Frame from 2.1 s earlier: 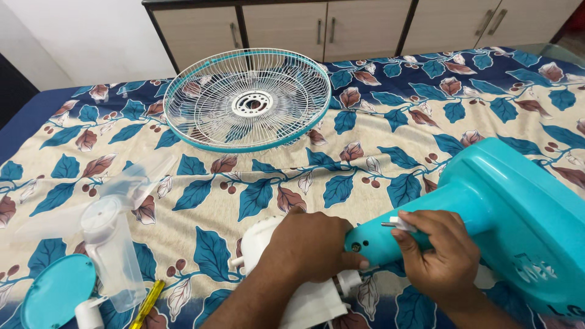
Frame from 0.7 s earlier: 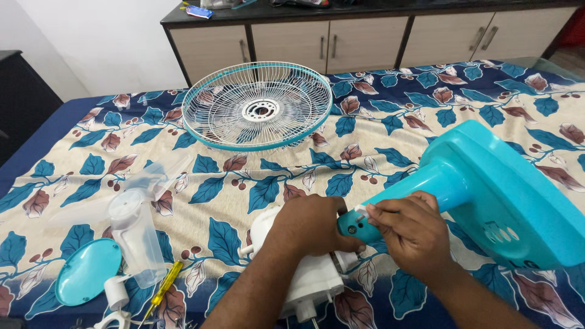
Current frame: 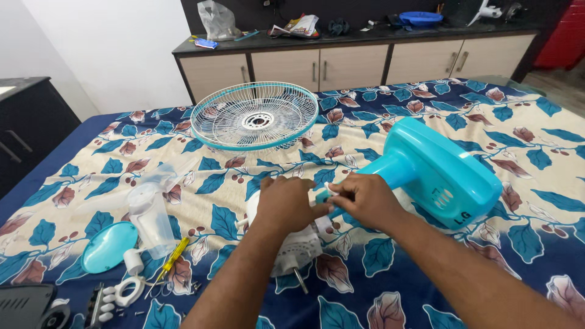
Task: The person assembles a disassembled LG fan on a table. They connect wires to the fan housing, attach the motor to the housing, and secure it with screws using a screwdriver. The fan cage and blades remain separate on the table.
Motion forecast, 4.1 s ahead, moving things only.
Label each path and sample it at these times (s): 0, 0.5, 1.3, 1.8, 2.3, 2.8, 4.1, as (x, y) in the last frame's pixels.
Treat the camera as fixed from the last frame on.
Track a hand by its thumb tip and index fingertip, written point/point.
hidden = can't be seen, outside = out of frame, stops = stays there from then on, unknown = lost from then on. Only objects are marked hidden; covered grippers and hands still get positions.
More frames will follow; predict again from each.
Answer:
white wing-knob screw: (329, 187) (337, 199) (334, 196) (336, 193) (334, 198) (334, 198) (334, 193)
teal fan stand with white motor: (388, 172) (399, 180) stops
left hand: (331, 212)/(312, 188) (309, 220)/(296, 200) (306, 222)/(293, 204) (307, 223)/(294, 205) (305, 223)/(293, 204) (306, 222)/(292, 203) (302, 218)/(292, 208)
right hand: (333, 199)/(334, 192) (338, 204)/(333, 186) (348, 211)/(346, 196) (326, 201)/(336, 181) (332, 205)/(338, 194) (342, 204)/(330, 188) (336, 187)/(334, 174)

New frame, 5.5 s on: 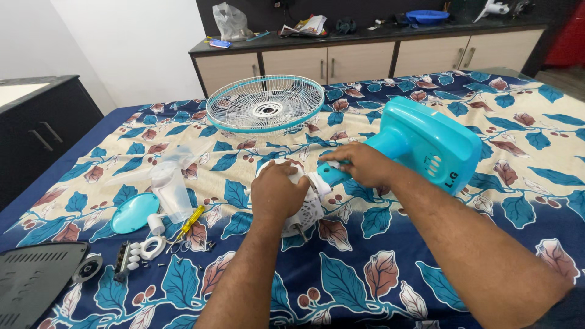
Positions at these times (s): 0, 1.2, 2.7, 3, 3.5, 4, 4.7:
white wing-knob screw: (332, 164) (330, 162) (332, 159) (335, 157) (340, 154) (338, 157) (335, 162)
left hand: (304, 179)/(295, 171) (304, 179)/(294, 172) (302, 179)/(293, 171) (298, 177)/(291, 173) (288, 202)/(265, 186) stops
right hand: (339, 172)/(320, 161) (332, 176)/(346, 171) (323, 162)/(327, 148) (329, 176)/(324, 165) (330, 161)/(335, 157) (327, 162)/(334, 144) (335, 168)/(341, 150)

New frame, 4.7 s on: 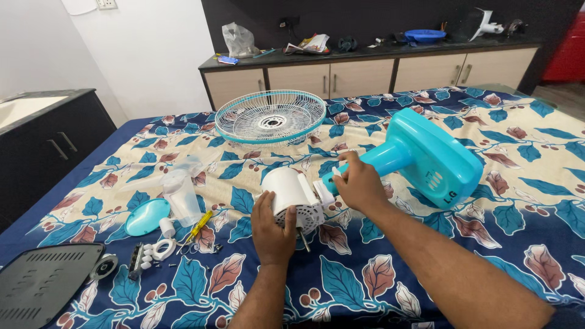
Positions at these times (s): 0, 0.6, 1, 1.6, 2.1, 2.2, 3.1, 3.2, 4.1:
right hand: (336, 178)/(341, 161) (339, 179)/(335, 167) (342, 184)/(342, 158) (330, 196)/(335, 166) (350, 193)/(353, 162) (349, 193)/(356, 164) (344, 190)/(357, 176) (342, 193)/(356, 169) (344, 191)/(355, 177)

